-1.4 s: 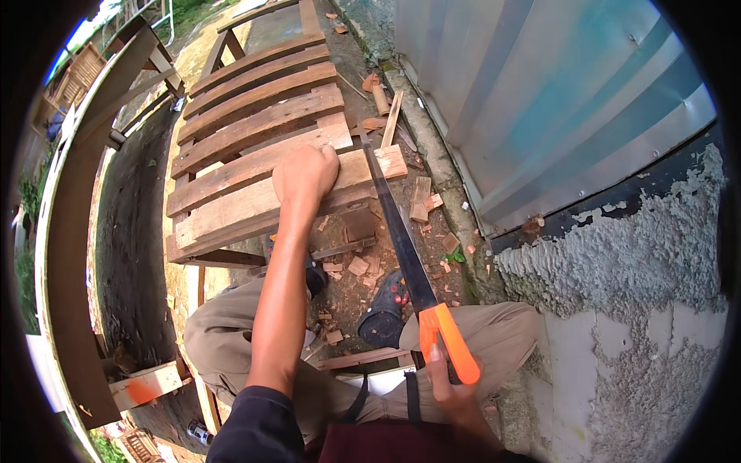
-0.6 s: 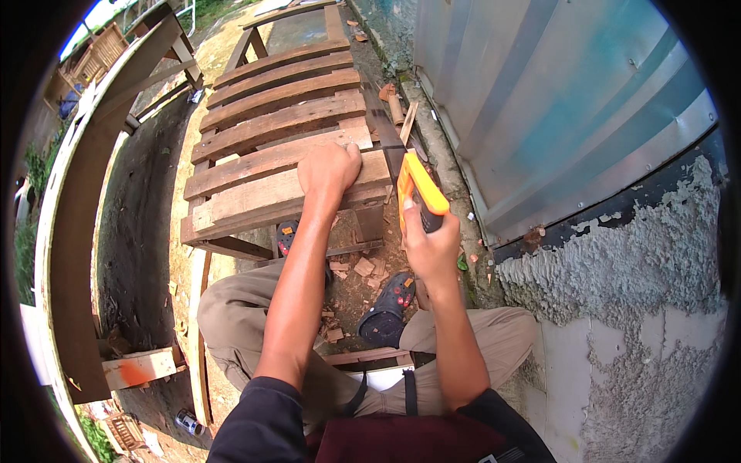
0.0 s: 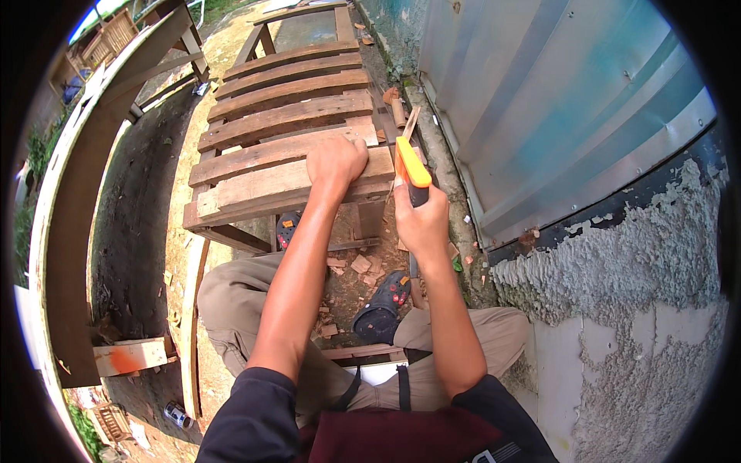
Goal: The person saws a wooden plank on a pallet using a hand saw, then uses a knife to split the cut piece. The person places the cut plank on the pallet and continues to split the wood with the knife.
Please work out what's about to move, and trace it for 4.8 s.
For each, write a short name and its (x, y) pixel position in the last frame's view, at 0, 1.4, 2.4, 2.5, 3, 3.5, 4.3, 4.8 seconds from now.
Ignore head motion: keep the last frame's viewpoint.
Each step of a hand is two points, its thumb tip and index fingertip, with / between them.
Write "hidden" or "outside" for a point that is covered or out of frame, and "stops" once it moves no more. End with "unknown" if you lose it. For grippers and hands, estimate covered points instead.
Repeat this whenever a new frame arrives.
hand saw with orange handle: (402, 153) (400, 139) (402, 132) (395, 136) (403, 151) (400, 196) (411, 265) (403, 238)
light wooden plank with notched ends: (307, 181) (305, 159) (308, 163) stops
left hand: (359, 142)/(342, 157) (381, 160)/(340, 137) (380, 158)/(339, 136) (378, 162)/(338, 139) (376, 164)/(339, 135) (357, 133)/(339, 133) stops
right hand: (399, 179)/(401, 196) (427, 161)/(406, 169) (438, 137)/(417, 165) (429, 145)/(411, 169) (442, 178)/(415, 192) (416, 261)/(399, 251) (436, 350)/(413, 332) (422, 313)/(403, 303)

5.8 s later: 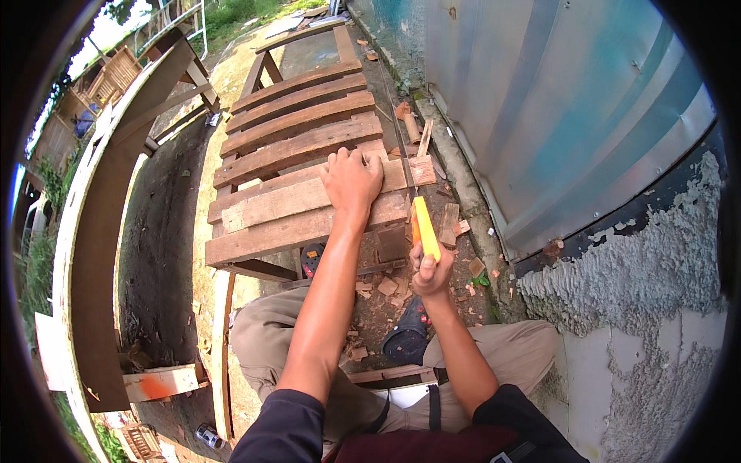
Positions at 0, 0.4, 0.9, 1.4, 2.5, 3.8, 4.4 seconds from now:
hand saw with orange handle: (415, 194) (431, 316) (460, 320) (424, 250) (429, 255) (432, 254) (431, 270)
left hand: (371, 158)/(359, 157) (367, 160)/(353, 162) (363, 153)/(341, 149) (362, 157)/(349, 158) (363, 154)/(351, 163) stops
right hand: (426, 257)/(417, 253) (451, 396)/(437, 369) (446, 387)/(455, 387) (421, 310)/(425, 316) (436, 310)/(431, 308) (438, 313)/(435, 324) (435, 327)/(433, 329)

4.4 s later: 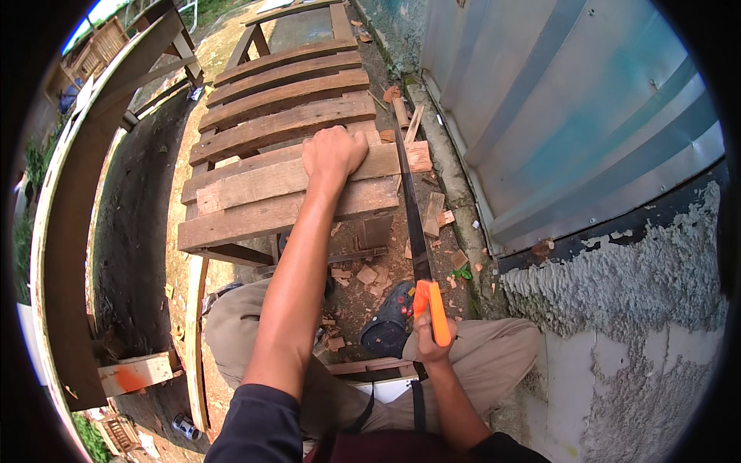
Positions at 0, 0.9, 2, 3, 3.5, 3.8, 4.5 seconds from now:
hand saw with orange handle: (419, 259) (406, 198) (416, 188) (418, 291) (418, 264) (421, 215) (412, 177)
right hand: (421, 320)/(418, 322) (402, 248)/(402, 251) (421, 243)/(419, 257) (421, 343)/(420, 341) (418, 320)/(416, 320) (424, 274)/(421, 281) (413, 232)/(411, 243)

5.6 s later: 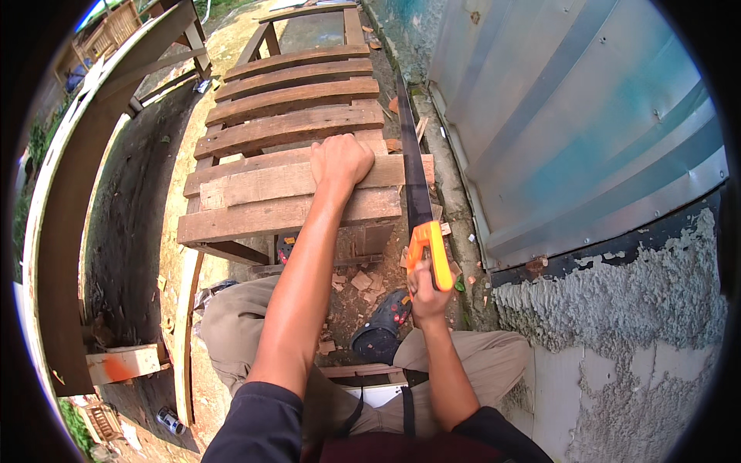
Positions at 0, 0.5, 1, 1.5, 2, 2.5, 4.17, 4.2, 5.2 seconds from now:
hand saw with orange handle: (419, 213) (416, 279) (414, 306) (412, 290) (412, 209) (414, 192) (414, 239) (415, 216) (408, 310)
right hand: (419, 265)/(418, 273) (415, 335)/(410, 336) (416, 356)/(412, 354) (412, 339)/(411, 336) (407, 259)/(407, 268) (410, 247)/(409, 259) (416, 295)/(414, 304) (415, 271)/(413, 283) (408, 364)/(409, 364)

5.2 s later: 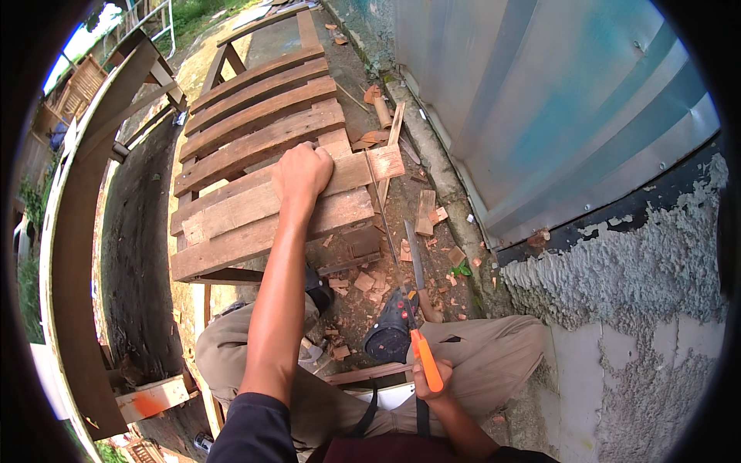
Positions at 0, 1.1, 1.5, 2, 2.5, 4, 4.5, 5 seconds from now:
hand saw with orange handle: (408, 308) (407, 287) (384, 173) (400, 231) (409, 298) (380, 221) (403, 300) (404, 299)
left hand: (319, 151)/(313, 156) (319, 150)/(315, 157) (322, 145)/(318, 153) (323, 149)/(318, 158) (318, 154)/(314, 157) (316, 150)/(312, 151) (328, 147)/(319, 151) (335, 148)/(328, 151)
right hand: (415, 363)/(416, 363) (413, 346)/(413, 345) (387, 231)/(391, 243) (406, 287)/(407, 294) (416, 353)/(416, 354) (381, 276)/(389, 276) (409, 351)/(412, 350) (405, 352)/(410, 354)

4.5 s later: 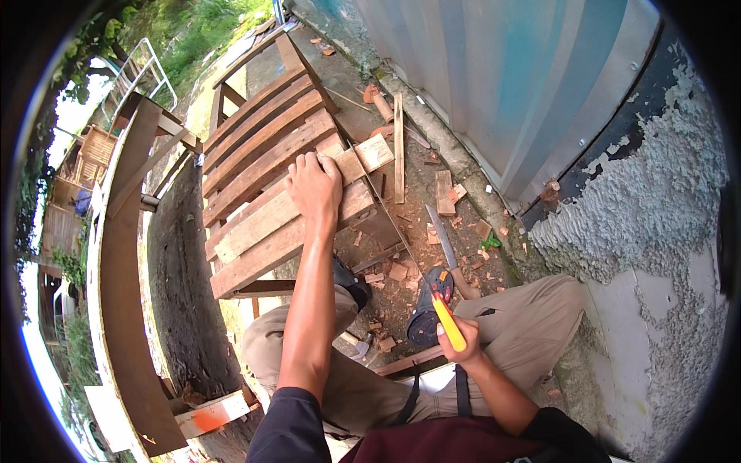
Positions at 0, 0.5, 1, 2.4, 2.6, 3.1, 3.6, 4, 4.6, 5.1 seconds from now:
hand saw with orange handle: (426, 281) (426, 280) (437, 272) (456, 263) (444, 263) (442, 263) (448, 242) (437, 246) (428, 233) (406, 190)
left hand: (322, 155)/(317, 160) (329, 154)/(325, 158) (342, 148)/(327, 156) (382, 166)/(349, 143) (384, 162)/(351, 144) (370, 174)/(330, 161) (372, 173)/(329, 159) (357, 154)/(329, 161) (327, 150)/(320, 155) (327, 148)/(325, 161)
right hand: (440, 330)/(443, 329) (435, 332)/(440, 333) (451, 331)/(453, 333) (464, 323)/(465, 320) (454, 319)/(456, 318) (456, 320)/(457, 320) (456, 296)/(457, 297) (446, 300)/(445, 294) (444, 286)/(443, 279) (421, 232)/(430, 245)

